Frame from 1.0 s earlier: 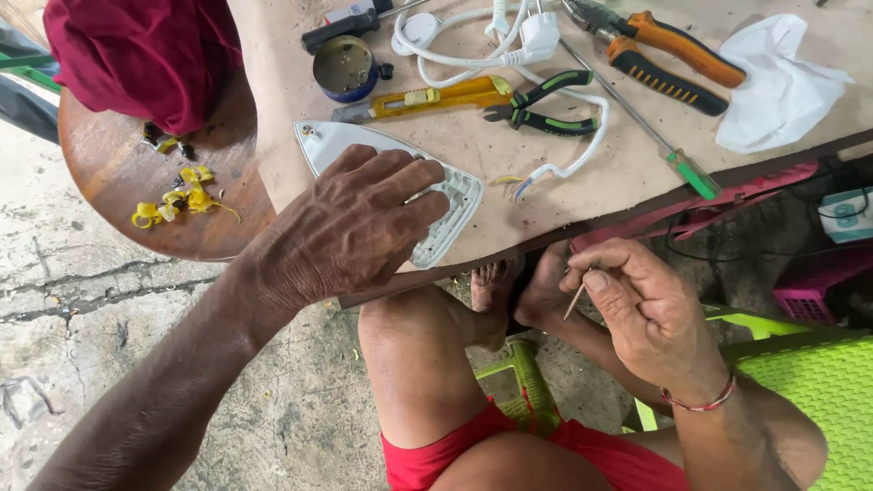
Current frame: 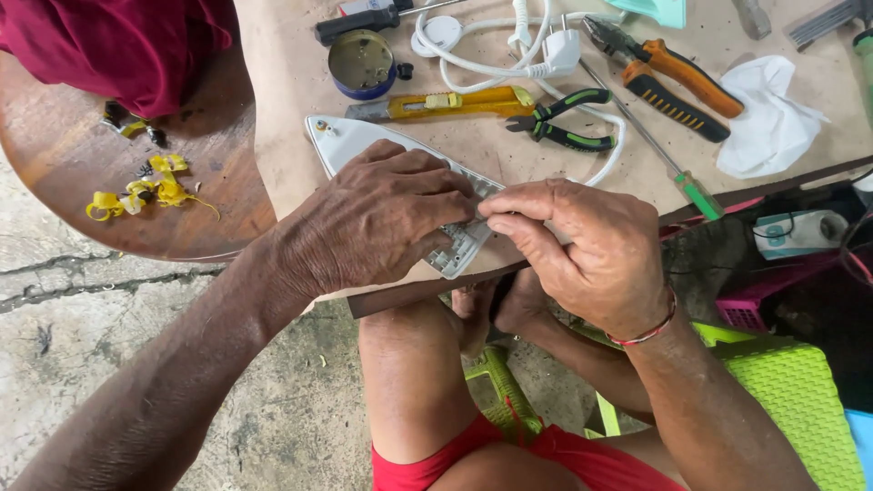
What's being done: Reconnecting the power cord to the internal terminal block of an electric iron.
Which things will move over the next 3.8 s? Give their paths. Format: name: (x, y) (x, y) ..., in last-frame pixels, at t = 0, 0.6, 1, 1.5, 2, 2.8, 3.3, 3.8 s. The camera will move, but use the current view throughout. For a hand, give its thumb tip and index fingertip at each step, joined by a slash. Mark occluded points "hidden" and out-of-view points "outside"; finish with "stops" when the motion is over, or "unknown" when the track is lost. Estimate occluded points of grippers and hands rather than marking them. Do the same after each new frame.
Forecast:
small thin metal screwdriver: hidden hidden hidden hidden hidden (489, 186) (493, 184) (534, 199)
left hand: (466, 237)/(476, 214) (461, 231)/(471, 217) (454, 224)/(468, 212) (453, 228)/(468, 204) (449, 220)/(474, 196) (451, 221)/(474, 208) (454, 219)/(474, 205) (441, 246)/(459, 215)
right hand: (493, 216)/(490, 206) (474, 210)/(484, 201) (461, 210)/(465, 199) (487, 211)/(470, 203) (485, 205)/(464, 197) (474, 191)/(495, 183) (477, 191)/(485, 183) (521, 182)/(523, 183)

